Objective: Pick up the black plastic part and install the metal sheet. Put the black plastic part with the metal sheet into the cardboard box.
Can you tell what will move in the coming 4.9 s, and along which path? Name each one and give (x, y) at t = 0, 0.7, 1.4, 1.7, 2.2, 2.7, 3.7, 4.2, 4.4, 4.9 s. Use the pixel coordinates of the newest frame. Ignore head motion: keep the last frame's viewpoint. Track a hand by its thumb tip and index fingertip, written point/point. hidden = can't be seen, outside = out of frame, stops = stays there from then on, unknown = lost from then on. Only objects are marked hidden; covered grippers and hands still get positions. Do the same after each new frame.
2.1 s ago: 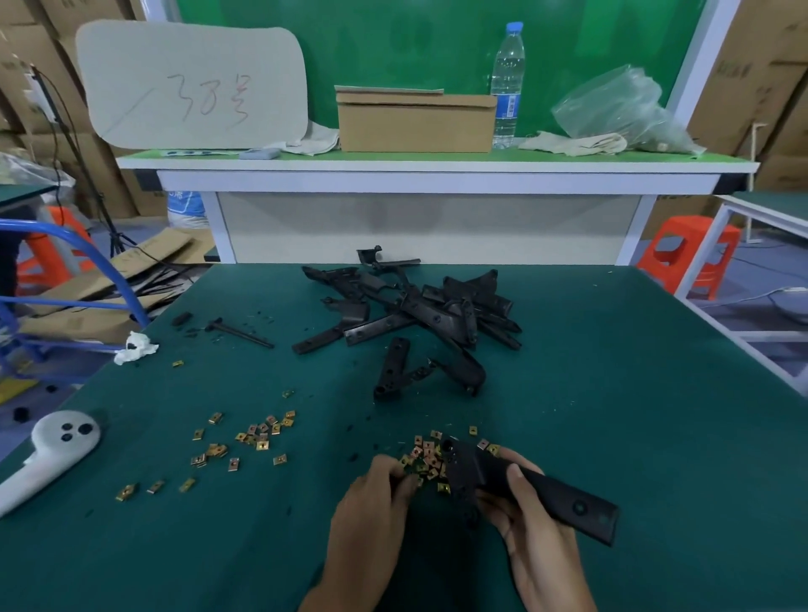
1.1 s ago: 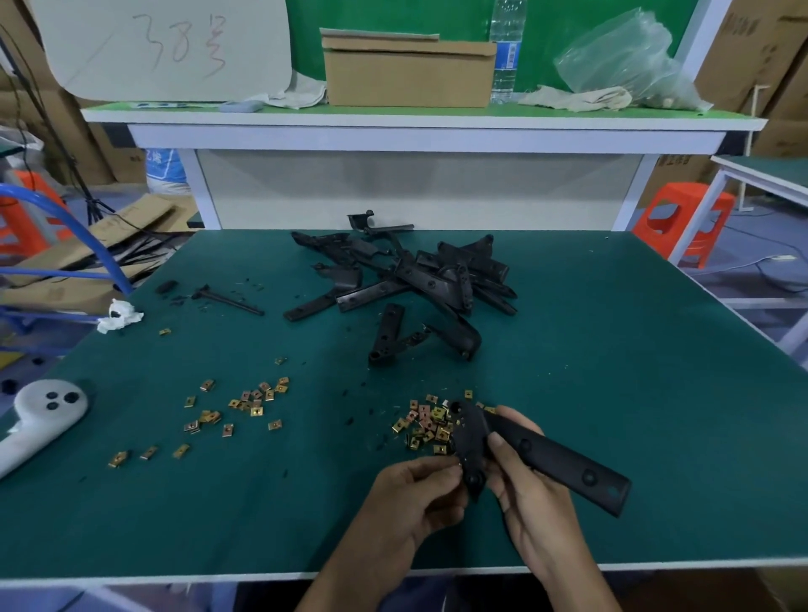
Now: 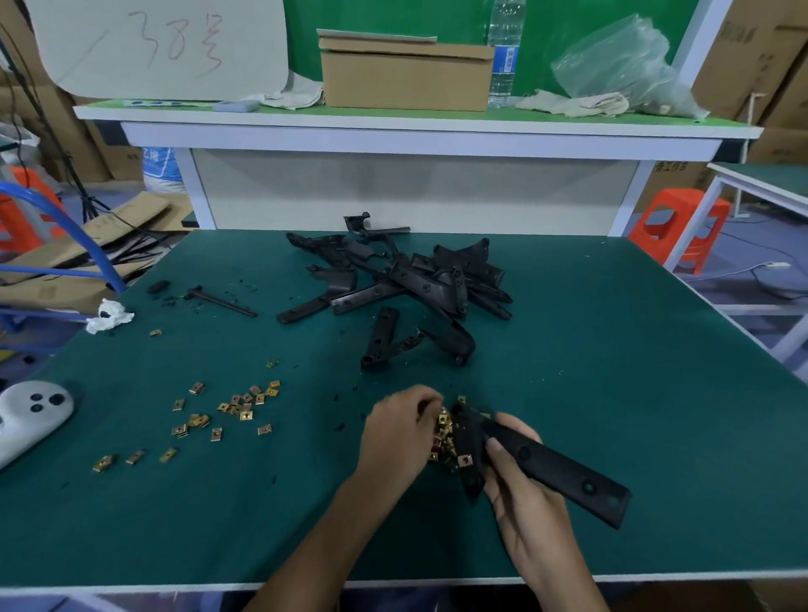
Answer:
black plastic bracket: (537, 461) (539, 459) (541, 461) (533, 458) (528, 460) (515, 462) hidden hidden hidden hidden
black plastic bracket: (381, 338) (381, 338) (381, 338) (381, 338) (381, 338) (381, 338) (381, 338) (381, 338) (381, 338) (372, 375)
left hand: (433, 397)/(441, 402) (464, 397)/(464, 384) (449, 391)/(455, 388) (442, 422)/(451, 413) (453, 439)/(458, 435) (441, 439)/(456, 441) (422, 471)/(438, 463) (356, 472)/(366, 466) (359, 478)/(369, 466) (347, 424)/(358, 421)
right hand: (493, 447)/(491, 420) (496, 446)/(491, 418) (498, 443)/(494, 417) (493, 444)/(488, 416) (484, 447)/(480, 419) (473, 450)/(477, 417) outside (426, 359)/(419, 351) (411, 356)/(394, 320) (412, 406)/(380, 369)

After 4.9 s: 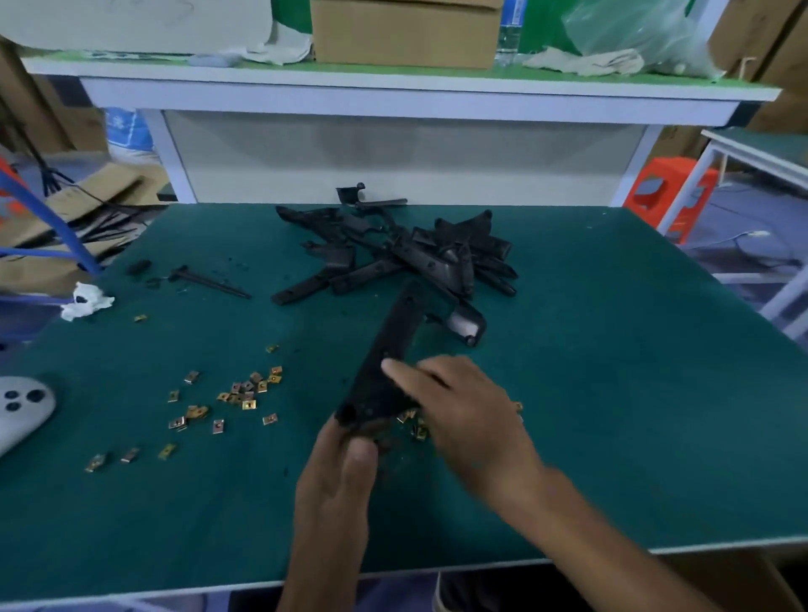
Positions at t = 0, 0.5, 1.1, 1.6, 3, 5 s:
black plastic bracket: (385, 360) (553, 479) (554, 458) (549, 443) (522, 446) (520, 443)
small brass metal clip: hidden hidden hidden (477, 435) (468, 455) (458, 449)
left hand: (371, 417)/(377, 411) (493, 467)/(495, 491) (474, 382)/(483, 382) (471, 438)/(486, 432) (481, 474)/(480, 440) (455, 406)/(458, 391)
right hand: (434, 392)/(398, 355) (527, 479)/(510, 461) (547, 435)/(531, 435) (537, 426)/(522, 430) (501, 436)/(479, 431) (496, 433)/(479, 452)

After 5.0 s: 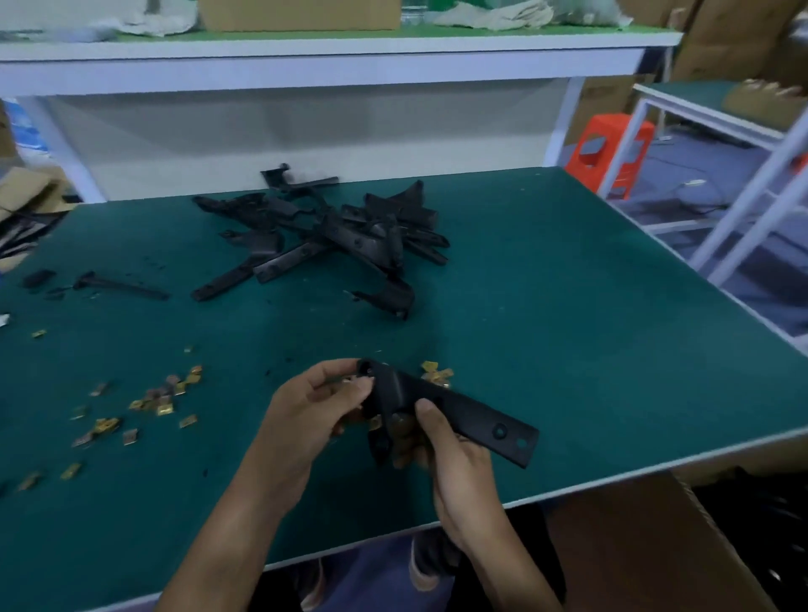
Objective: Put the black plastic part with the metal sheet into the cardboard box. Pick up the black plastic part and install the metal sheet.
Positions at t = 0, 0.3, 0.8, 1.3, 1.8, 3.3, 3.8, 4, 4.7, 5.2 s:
black plastic bracket: (444, 408) (640, 458) hidden hidden hidden hidden hidden hidden hidden hidden
black plastic bracket: (391, 295) (391, 295) (391, 295) (391, 295) (396, 301) (490, 405) (495, 408) (495, 408) (482, 409) (504, 406)
small brass metal clip: (375, 423) (567, 456) hidden hidden hidden hidden hidden hidden hidden hidden
small brass metal clip: (367, 377) (566, 410) hidden hidden hidden hidden hidden hidden hidden hidden
small brass metal clip: hidden hidden hidden hidden hidden hidden hidden (414, 397) (417, 423) (446, 402)
right hand: (410, 402)/(398, 422) (629, 448)/(605, 455) outside/(777, 542) (428, 308)/(423, 304) (381, 300)/(391, 306) (457, 394)/(456, 364) (461, 395)/(456, 367) (461, 396)/(455, 368) (446, 400)/(442, 370) (465, 392)/(459, 362)

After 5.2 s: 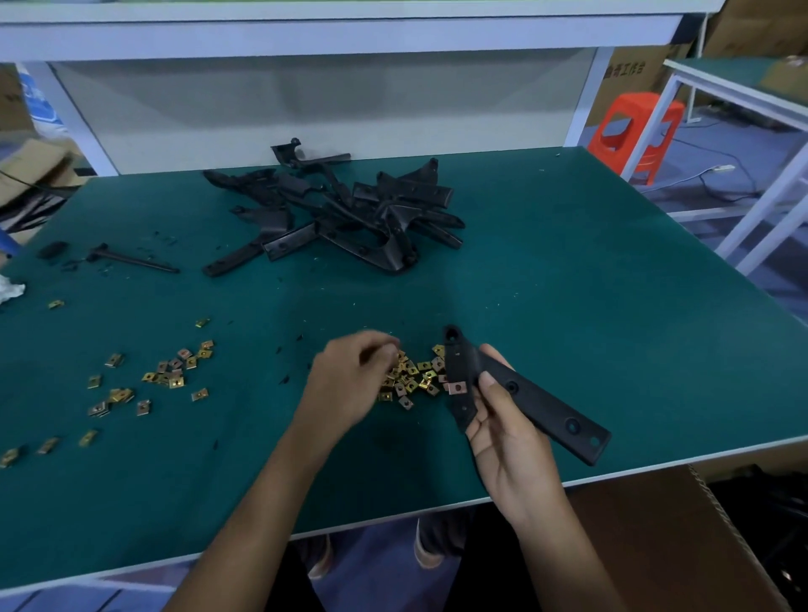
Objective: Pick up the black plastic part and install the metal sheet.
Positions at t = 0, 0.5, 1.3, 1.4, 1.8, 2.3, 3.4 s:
black plastic bracket: (518, 394) (512, 392) (508, 394) (506, 396) (497, 397) (504, 398) (520, 397)
small brass metal clip: (457, 387) (447, 394) (443, 401) (439, 407) (427, 412) (434, 412) (462, 396)
left hand: (390, 344)/(404, 347) (392, 341)/(390, 339) (424, 368)/(428, 350) (423, 371)/(422, 349) (415, 374)/(421, 350) (420, 376)/(419, 353) (409, 400)/(403, 397)
right hand: (477, 378)/(472, 347) (473, 380)/(468, 348) (468, 385)/(466, 350) (464, 383)/(463, 351) (457, 385)/(454, 353) (463, 383)/(457, 351) (483, 379)/(473, 347)

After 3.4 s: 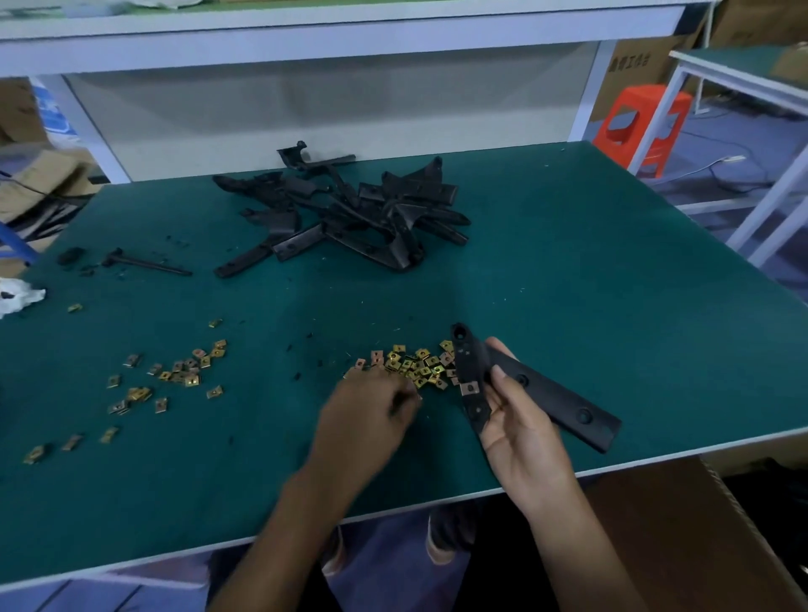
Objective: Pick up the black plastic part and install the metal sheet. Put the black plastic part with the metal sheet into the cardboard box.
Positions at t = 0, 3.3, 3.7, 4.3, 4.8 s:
black plastic bracket: (375, 250) (375, 250) (375, 250) (358, 260) (341, 281)
right hand: (491, 372)/(480, 341) (392, 246)/(411, 224) (437, 194)/(421, 190) (399, 254)/(402, 260) (412, 266)/(420, 284)

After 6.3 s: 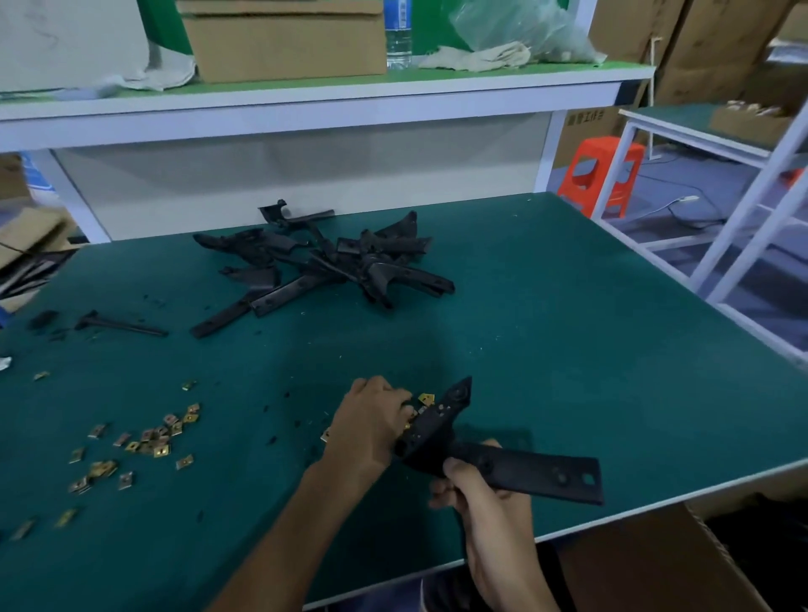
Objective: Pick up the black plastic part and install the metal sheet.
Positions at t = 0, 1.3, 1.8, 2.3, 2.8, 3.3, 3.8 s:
black plastic bracket: (499, 464) (470, 445) (469, 449) (473, 445) (471, 447) (471, 451) (466, 455)
small brass metal clip: hidden hidden (384, 435) (393, 432) (390, 446) (393, 461) (389, 467)
small brass metal clip: hidden hidden hidden hidden (381, 391) (391, 404) (393, 414)
left hand: (403, 398)/(402, 401) (378, 427)/(392, 424) (384, 424)/(394, 445) (379, 407)/(377, 411) (373, 395)/(381, 390) (389, 396)/(395, 409) (396, 406)/(394, 433)
right hand: (444, 458)/(452, 470) (431, 453)/(426, 427) (428, 447)/(432, 434) (434, 446)/(435, 435) (432, 445)/(430, 438) (436, 444)/(432, 449) (432, 444)/(426, 458)

